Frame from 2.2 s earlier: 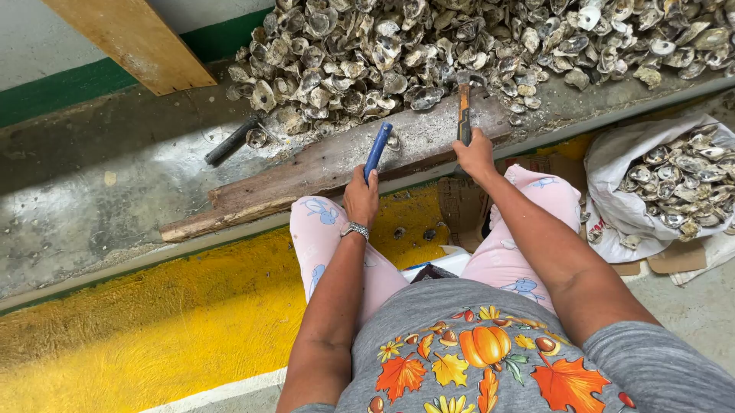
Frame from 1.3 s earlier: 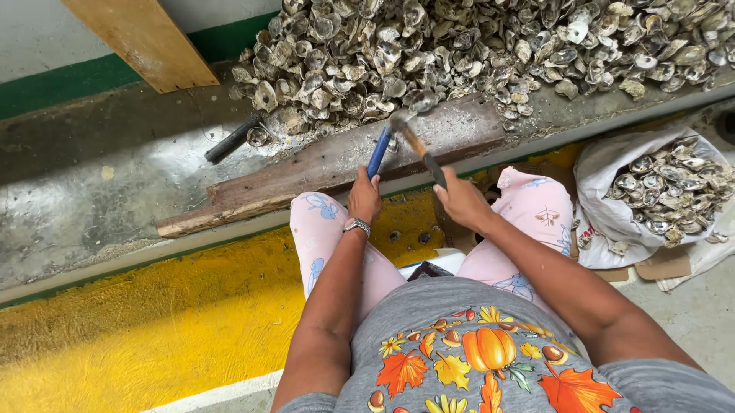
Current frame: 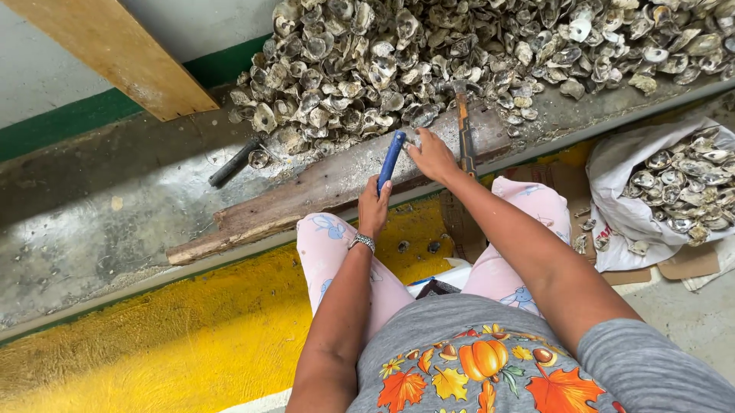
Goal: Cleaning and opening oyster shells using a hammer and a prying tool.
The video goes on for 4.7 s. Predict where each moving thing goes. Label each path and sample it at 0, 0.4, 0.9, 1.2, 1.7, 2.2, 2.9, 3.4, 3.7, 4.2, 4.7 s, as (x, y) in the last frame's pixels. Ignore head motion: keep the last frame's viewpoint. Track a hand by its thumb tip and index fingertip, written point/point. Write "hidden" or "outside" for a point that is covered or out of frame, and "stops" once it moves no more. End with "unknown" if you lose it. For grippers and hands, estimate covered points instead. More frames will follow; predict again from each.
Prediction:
claw hammer with orange and black handle: (465, 128) (465, 128) (465, 128) (465, 128) (465, 128) (465, 128) (465, 128) (465, 128) (465, 128) (468, 128) (479, 109)
blue-handled prying tool: (390, 161) (395, 161) (374, 157) (371, 161) (369, 161) (363, 157) (351, 155) (353, 155) (356, 156) (374, 156) (377, 156)
small gray oyster shell: (409, 142) (430, 150) (458, 160) (651, 152) hidden hidden hidden hidden hidden hidden hidden
round oyster shell with white interior: hidden hidden hidden hidden hidden hidden hidden (382, 122) (399, 152) stops
left hand: (389, 180)/(382, 178) (393, 181)/(386, 176) (376, 176)/(373, 177) (373, 179)/(367, 180) (371, 180)/(367, 181) (374, 177)/(365, 176) (363, 173)/(357, 174) (366, 173)/(362, 176) (367, 174)/(362, 175) (376, 174)/(375, 179) (380, 177)/(372, 176)
right hand: (411, 148)/(419, 131) (415, 146)/(417, 138) (459, 160)/(460, 152) (650, 158)/(649, 152) (564, 176)/(562, 177) (428, 130)/(427, 128) (372, 107)/(364, 103) (396, 116)/(396, 110) (412, 162)/(404, 163) (463, 158)/(485, 144) (477, 143)/(478, 144)

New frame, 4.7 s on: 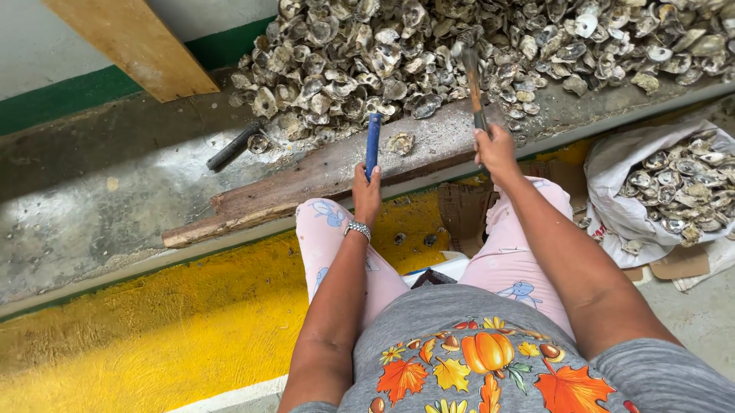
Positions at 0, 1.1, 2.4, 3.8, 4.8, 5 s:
claw hammer with orange and black handle: (477, 99) (450, 140) (447, 149) (442, 152) (445, 144) (436, 161)
round oyster shell with white interior: (401, 143) (401, 143) (400, 141) (396, 143) (401, 133) (386, 120)
left hand: (377, 166)/(368, 165) (400, 148)/(388, 133) (395, 151)/(389, 148) (393, 144)/(386, 155) (395, 145)/(389, 144) (383, 137)/(378, 137)
right hand: (474, 133)/(474, 135) (452, 173)/(459, 170) (452, 176)/(461, 172) (451, 175)/(459, 172) (452, 169)/(461, 170) (443, 177)/(446, 184)

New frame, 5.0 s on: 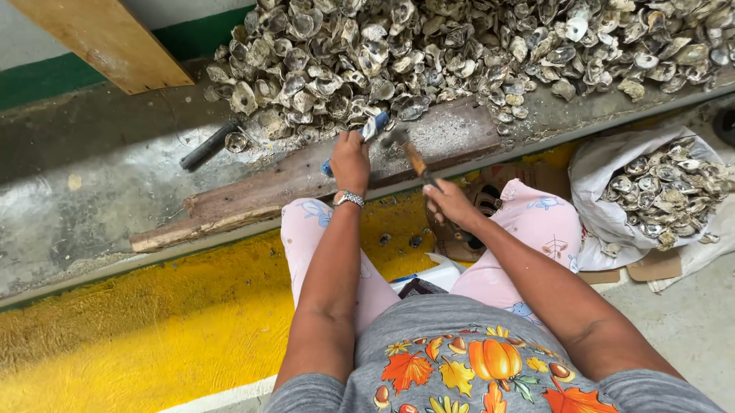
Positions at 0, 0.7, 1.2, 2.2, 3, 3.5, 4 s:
claw hammer with orange and black handle: (421, 170) (437, 176) (428, 173) (411, 180) (422, 157) (394, 170) (458, 135)
blue-handled prying tool: (358, 140) (362, 140) (353, 121) (353, 156) (356, 161) (356, 159) (360, 147)
round oyster shell with white interior: (369, 128) (373, 158) stops
left hand: (367, 144)/(361, 143) (353, 149)/(352, 139) (344, 144)/(337, 140) (343, 175)/(338, 176) (346, 180)/(341, 181) (349, 179)/(342, 180) (353, 171)/(346, 171)
right hand: (429, 185)/(431, 192) (441, 185)/(442, 197) (435, 191)/(439, 198) (421, 193)/(432, 196) (423, 163)/(431, 169) (409, 172)/(420, 177) (458, 143)/(476, 133)

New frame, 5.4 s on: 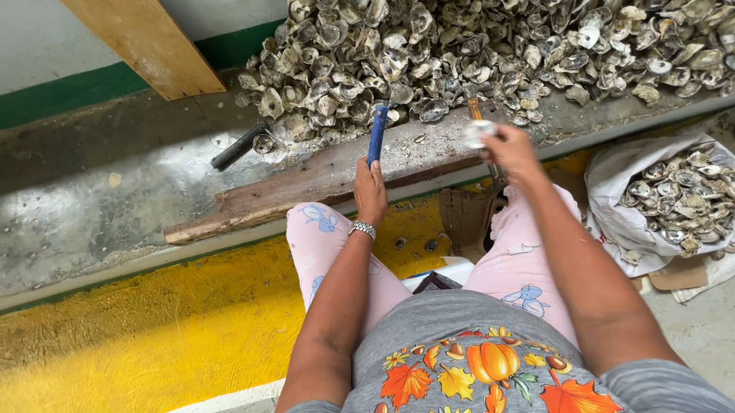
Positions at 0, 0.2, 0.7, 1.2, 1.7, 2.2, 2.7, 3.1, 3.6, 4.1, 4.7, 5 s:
blue-handled prying tool: (377, 135) (374, 142) (368, 138) (365, 136) (370, 137) (368, 139) (363, 137) (357, 140) (351, 134) (348, 131) (364, 138) (356, 146)
round oyster shell with white interior: (479, 134) (590, 147) hidden hidden hidden hidden hidden hidden hidden hidden hidden hidden
rough clustered oyster shell: hidden hidden hidden hidden hidden hidden hidden hidden hidden (413, 27) (435, 108) (420, 144)
left hand: (373, 160)/(372, 162) (373, 163)/(371, 168) (367, 160)/(366, 164) (365, 157)/(366, 165) (369, 158)/(368, 164) (368, 159)/(368, 166) (365, 157)/(365, 164) (360, 159)/(365, 166) (360, 155)/(364, 164) (358, 155)/(362, 161) (368, 168)/(354, 149) (395, 143)/(405, 153)
right hand: (482, 138)/(480, 133) (595, 149)/(596, 146) (515, 144)/(514, 137) (401, 151)/(413, 130) (427, 161)/(423, 145) (442, 152)/(444, 145) (603, 209)/(614, 195) (553, 144)/(558, 141) (401, 63)/(400, 60) (415, 33)/(420, 22) (449, 104)/(444, 99) (427, 143)/(423, 140)

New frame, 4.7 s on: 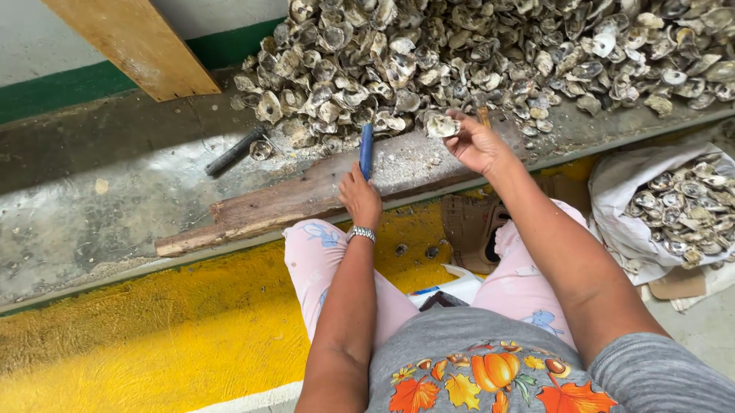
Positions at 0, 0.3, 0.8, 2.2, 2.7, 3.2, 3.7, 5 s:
claw hammer with orange and black handle: (483, 118) (483, 118) (493, 136) (431, 166) (431, 165) (436, 157) (463, 145) (460, 164)
rough clustered oyster shell: (441, 125) (425, 163) (404, 165) (403, 168) (402, 165) (416, 172) (416, 172) (417, 159)
left hand: (370, 182)/(355, 163) (398, 158)/(409, 169) (392, 164)/(389, 156) (394, 163)/(390, 161) (392, 160)/(389, 158) (389, 160)/(387, 159) (407, 174)/(401, 166) (414, 160)/(406, 156)
right hand: (455, 119)/(450, 113) (432, 160)/(428, 157) (480, 145)/(498, 126) (426, 169)/(432, 177) (423, 168)/(430, 175) (432, 160)/(435, 158) (452, 151)/(458, 163) (447, 169)/(457, 174)

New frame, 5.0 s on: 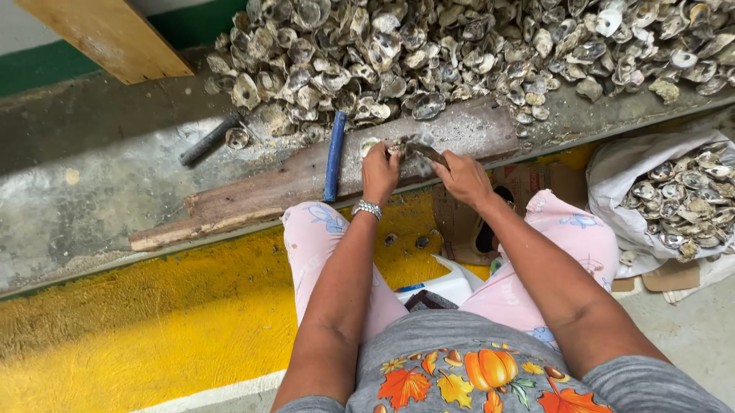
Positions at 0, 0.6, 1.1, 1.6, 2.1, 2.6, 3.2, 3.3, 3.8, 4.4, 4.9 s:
claw hammer with orange and black handle: (440, 161) (439, 153) (447, 141) (440, 157) (434, 154) (444, 145) (440, 171) (446, 160) (462, 165) (451, 170) (458, 165)
blue-handled prying tool: (334, 156) (334, 156) (334, 156) (334, 156) (334, 156) (334, 156) (327, 142) (331, 145) (385, 182) (389, 184) (385, 173)
rough clustered oyster shell: (402, 150) (398, 150) (389, 137) (396, 160) (397, 155) stops
left hand: (398, 151)/(390, 147) (395, 154)/(389, 147) (382, 141)/(378, 135) (392, 151)/(389, 144) (386, 153)/(386, 146) (400, 150)/(396, 138) (328, 159)/(319, 150) (326, 163)/(319, 157) (381, 195)/(374, 186) (381, 192)/(372, 178) (381, 186)/(374, 184)
right hand: (432, 161)/(443, 167) (430, 156)/(434, 165) (440, 144)/(447, 155) (431, 158)/(435, 148) (426, 160)/(436, 158) (435, 150)/(444, 152) (435, 180)/(442, 186) (439, 172)/(441, 179) (451, 172)/(448, 160) (441, 178)/(450, 156) (452, 149)/(449, 142)

